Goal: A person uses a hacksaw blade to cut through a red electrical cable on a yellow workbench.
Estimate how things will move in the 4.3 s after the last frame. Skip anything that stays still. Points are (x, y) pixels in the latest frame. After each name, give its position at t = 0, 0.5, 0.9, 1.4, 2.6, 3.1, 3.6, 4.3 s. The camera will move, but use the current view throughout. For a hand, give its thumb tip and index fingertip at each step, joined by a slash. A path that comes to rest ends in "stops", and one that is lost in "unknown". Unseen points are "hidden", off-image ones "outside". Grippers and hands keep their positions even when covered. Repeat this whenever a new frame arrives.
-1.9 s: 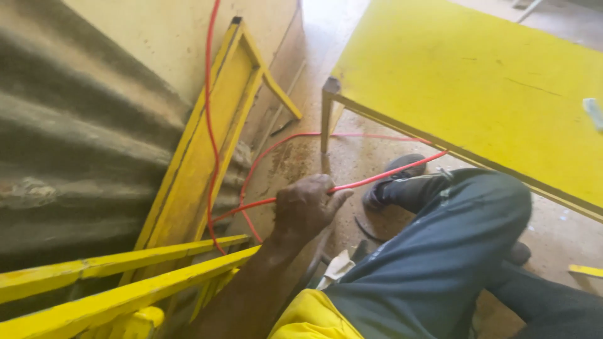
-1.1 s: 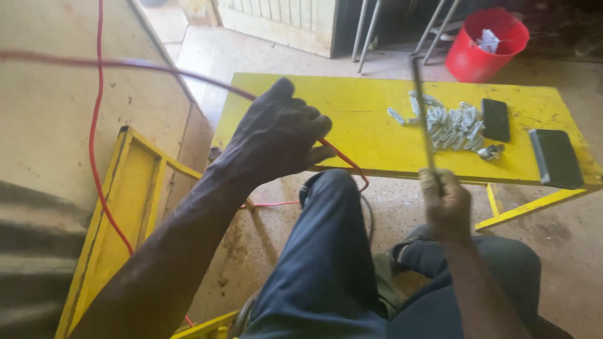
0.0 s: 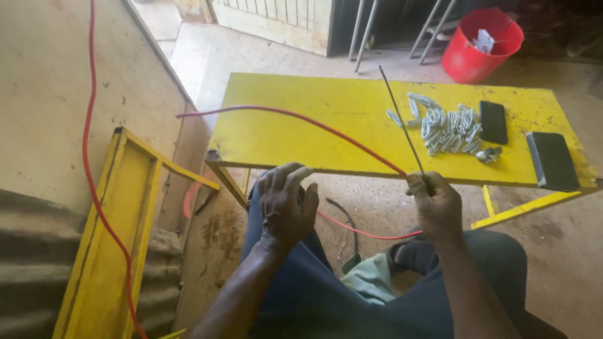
red electrical cable: (396, 169) (407, 194) (446, 201) (405, 154) (406, 168) (405, 178) (408, 186) (404, 174)
hacksaw blade: (403, 127) (400, 150) (546, 239) (454, 180) (391, 164) (389, 151) (388, 147) (375, 141)
left hand: (313, 184)/(311, 171) (391, 192)/(378, 198) (410, 189)/(399, 194) (333, 148)/(321, 158) (394, 175)/(391, 171) (372, 176)/(371, 175) (378, 182)/(374, 180) (372, 174)/(366, 176)
right hand: (407, 175)/(408, 188) (422, 187)/(431, 189) (534, 234)/(518, 231) (453, 243)/(446, 230) (400, 213)/(401, 186) (394, 200)/(400, 177) (389, 195)/(395, 173) (378, 191)/(385, 166)

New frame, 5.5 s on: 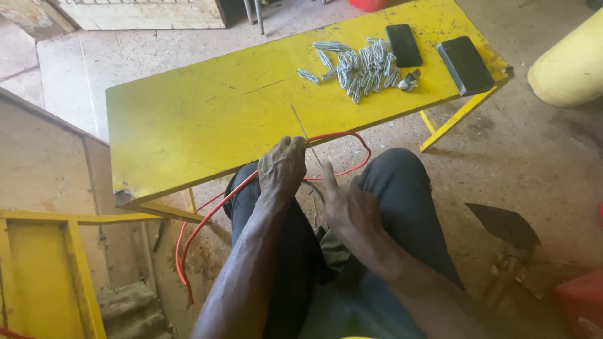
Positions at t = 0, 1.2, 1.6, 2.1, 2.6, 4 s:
red electrical cable: (334, 135) (333, 138) (332, 137) (341, 144) (342, 147) (332, 137)
hacksaw blade: (307, 137) (308, 130) (310, 133) (305, 119) (304, 119) (303, 127)
left hand: (302, 144)/(301, 152) (308, 149)/(303, 153) (307, 147)/(302, 151) (314, 153)/(307, 158) (311, 157)/(305, 159) (300, 147)/(298, 152)
right hand: (335, 199)/(327, 165) (330, 188)/(328, 155) (335, 194)/(328, 161) (326, 173)/(324, 145) (313, 165)/(317, 166) (322, 182)/(318, 163)

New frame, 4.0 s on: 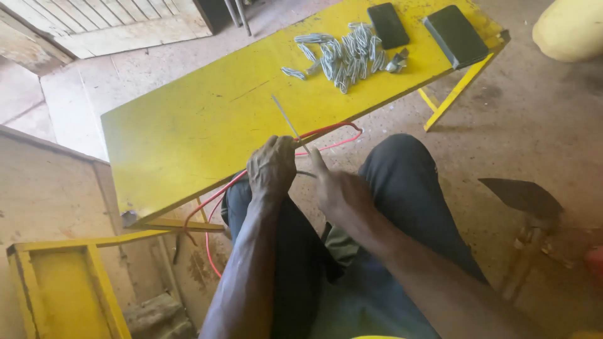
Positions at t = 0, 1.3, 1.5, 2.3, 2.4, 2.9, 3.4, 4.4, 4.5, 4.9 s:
red electrical cable: (323, 130) (325, 136) (335, 146) (346, 154) (342, 144) (328, 132) (337, 138) (323, 128) stops
hacksaw blade: (290, 124) (296, 133) (294, 123) (298, 116) (292, 110) (297, 126) (289, 113) (299, 136) (303, 129) (300, 129)
left hand: (292, 144)/(291, 149) (299, 150)/(295, 154) (309, 156)/(303, 158) (314, 162)/(310, 164) (310, 157)/(307, 158) (298, 148)/(293, 153) (303, 155)/(299, 161) (295, 140)/(290, 148) (302, 146)/(300, 151) (298, 146)/(296, 148)
right hand: (317, 178)/(312, 158) (326, 185)/(317, 152) (317, 173)/(312, 142) (322, 168)/(328, 170) (317, 159)/(314, 133) (321, 180)/(315, 150) (312, 163)/(310, 134) (327, 199)/(319, 161) (330, 189)/(324, 153) (323, 190)/(319, 155)

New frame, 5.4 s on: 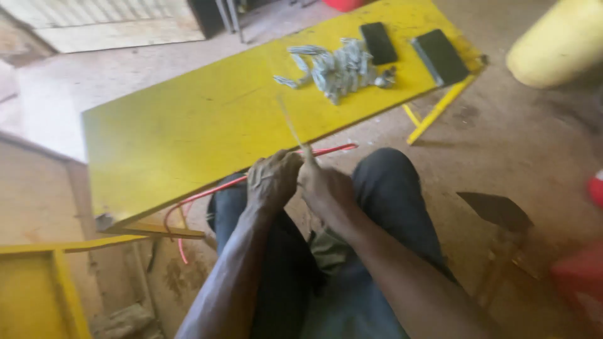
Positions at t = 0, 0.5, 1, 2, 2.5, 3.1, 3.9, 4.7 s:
red electrical cable: (328, 150) (325, 148) (316, 139) (326, 147) (325, 147) (329, 158) (327, 142) (322, 138)
hacksaw blade: (291, 124) (276, 119) (286, 133) (290, 123) (278, 114) (291, 120) (287, 123) (281, 120)
left hand: (295, 168)/(298, 166) (287, 165)/(288, 164) (283, 152)/(284, 158) (296, 163)/(293, 166) (288, 159)/(288, 163) (303, 165)/(303, 165) (296, 155)/(295, 158) (288, 152)/(293, 152)
right hand: (303, 171)/(306, 149) (299, 166)/(297, 139) (310, 189)/(303, 158) (307, 171)/(304, 144) (300, 161)/(298, 136) (309, 168)/(310, 146) (311, 163)/(311, 154) (300, 164)/(303, 161)

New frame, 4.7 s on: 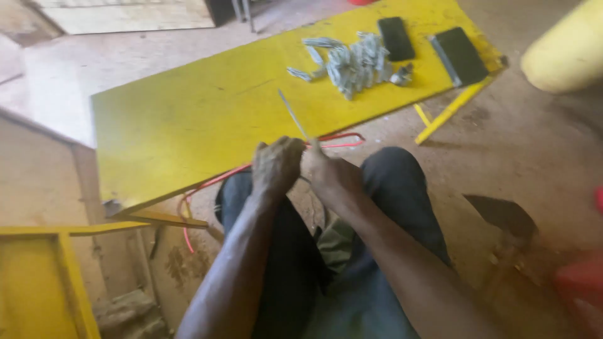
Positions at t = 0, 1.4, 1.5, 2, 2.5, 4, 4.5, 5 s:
red electrical cable: (334, 137) (344, 137) (342, 138) (338, 141) (339, 149) (328, 156) (379, 196) (402, 186)
hacksaw blade: (294, 116) (299, 110) (294, 107) (285, 114) (288, 126) (325, 72) (386, 111) (374, 155)
left hand: (298, 149)/(303, 149) (311, 148)/(304, 152) (307, 147)/(301, 150) (309, 154)/(301, 159) (312, 165)/(301, 163) (314, 167)/(303, 165) (361, 201)/(358, 201) (375, 192)/(362, 196)
right hand: (311, 162)/(313, 159) (317, 159)/(319, 136) (317, 161)/(317, 139) (316, 165)/(311, 146) (317, 174)/(311, 154) (347, 138)/(342, 134) (404, 176)/(402, 165) (392, 218)/(391, 198)

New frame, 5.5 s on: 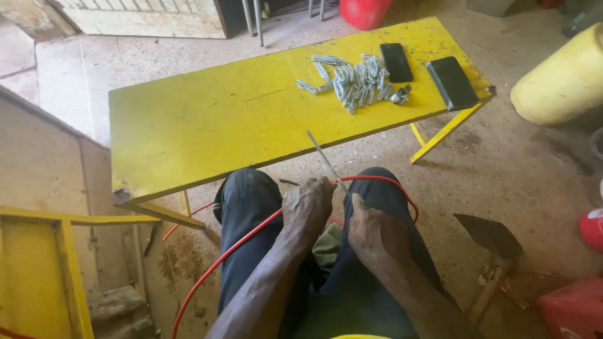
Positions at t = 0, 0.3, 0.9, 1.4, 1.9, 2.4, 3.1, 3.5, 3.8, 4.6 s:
red electrical cable: (360, 177) (360, 180) (375, 184) (379, 187) (364, 170) (370, 176) (376, 180) (372, 179) (368, 176) (371, 180)
hacksaw blade: (329, 164) (336, 164) (351, 171) (348, 165) (341, 171) (344, 161) (352, 163) (349, 166) (348, 169) (346, 161)
left hand: (338, 185)/(325, 194) (341, 187)/(333, 192) (355, 188)/(340, 199) (356, 192)/(343, 199) (335, 180)/(328, 184) (345, 183)/(336, 188) (345, 188)/(341, 189) (342, 180)/(337, 188) (337, 183)/(337, 185) (345, 191)/(339, 194)
right hand: (358, 211)/(357, 196) (363, 215)/(362, 199) (375, 228)/(379, 205) (358, 207)/(370, 221) (362, 239)/(366, 237) (360, 219)/(363, 220) (368, 223)/(371, 220) (366, 222)/(370, 224) (371, 231)/(374, 230) (359, 223)/(367, 224)

